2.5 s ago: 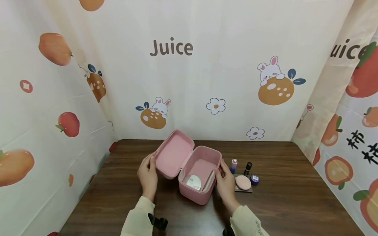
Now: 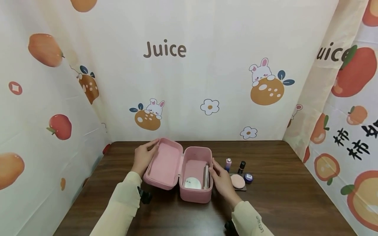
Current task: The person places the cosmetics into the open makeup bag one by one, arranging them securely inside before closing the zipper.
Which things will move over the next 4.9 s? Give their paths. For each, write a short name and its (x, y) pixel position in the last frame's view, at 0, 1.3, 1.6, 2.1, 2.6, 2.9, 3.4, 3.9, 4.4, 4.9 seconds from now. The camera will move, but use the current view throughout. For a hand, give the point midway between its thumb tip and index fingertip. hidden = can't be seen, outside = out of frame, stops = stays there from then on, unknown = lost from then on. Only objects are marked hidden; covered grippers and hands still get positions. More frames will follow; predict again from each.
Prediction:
small pink and blue bottle: (228, 165) (228, 165) (228, 165) (227, 165) (227, 165) (226, 163) (225, 161) (224, 159) stops
right hand: (212, 163) (218, 159) (229, 157) (229, 161) (229, 162) (228, 160) (226, 157) (227, 155) stops

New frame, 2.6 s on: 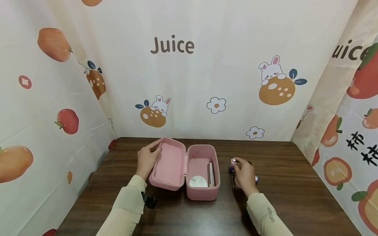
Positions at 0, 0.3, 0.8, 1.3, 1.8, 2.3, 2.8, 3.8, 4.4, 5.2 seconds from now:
small pink and blue bottle: (233, 165) (231, 164) (230, 161) (230, 159) (230, 158) (229, 158) (227, 156) (222, 152) (220, 150) (215, 149)
right hand: (234, 162) (233, 160) (232, 157) (233, 155) (232, 154) (231, 153) (229, 151) (224, 146) (223, 144) (217, 144)

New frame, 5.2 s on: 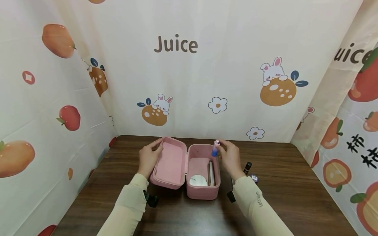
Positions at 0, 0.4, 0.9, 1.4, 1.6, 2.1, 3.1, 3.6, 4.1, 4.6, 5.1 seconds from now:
small pink and blue bottle: (216, 149) (212, 149) (208, 150) (203, 150) (202, 151) (198, 153) (197, 153) (199, 150) (196, 152) (194, 154) (193, 156)
right hand: (217, 143) (213, 144) (208, 145) (204, 146) (202, 147) (199, 148) (198, 148) (199, 146) (197, 148) (194, 150) (193, 152)

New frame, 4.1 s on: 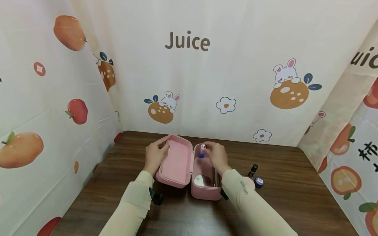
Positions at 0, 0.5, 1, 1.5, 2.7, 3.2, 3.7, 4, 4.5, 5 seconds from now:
right hand: (203, 147) (201, 150) (199, 151) (199, 153) (198, 153) (200, 151) (212, 154) (217, 155) (230, 157) (241, 161)

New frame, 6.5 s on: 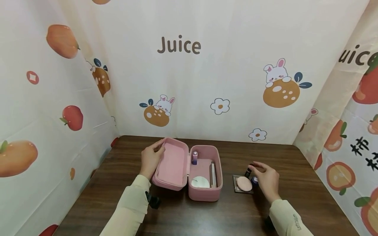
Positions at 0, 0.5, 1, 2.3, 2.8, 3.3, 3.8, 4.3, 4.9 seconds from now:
black cosmetic tube: (249, 172) (249, 171) (249, 171) (248, 168) (245, 164) (241, 160) (237, 157) (233, 154) (228, 151)
right hand: (252, 165) (252, 167) (253, 168) (252, 164) (249, 161) (244, 157) (240, 153) (236, 150) (231, 147)

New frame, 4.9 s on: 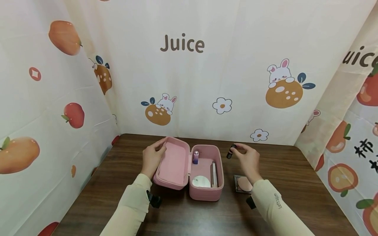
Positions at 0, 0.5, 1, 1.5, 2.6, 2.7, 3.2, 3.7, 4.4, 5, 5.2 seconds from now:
black cosmetic tube: (231, 151) (229, 150) (227, 149) (226, 148) (222, 147) (222, 147) (219, 147) (214, 148) (209, 149) (206, 150) (205, 150)
right hand: (233, 147) (232, 145) (229, 143) (228, 142) (225, 141) (225, 141) (222, 141) (217, 142) (211, 144) (207, 145) (206, 146)

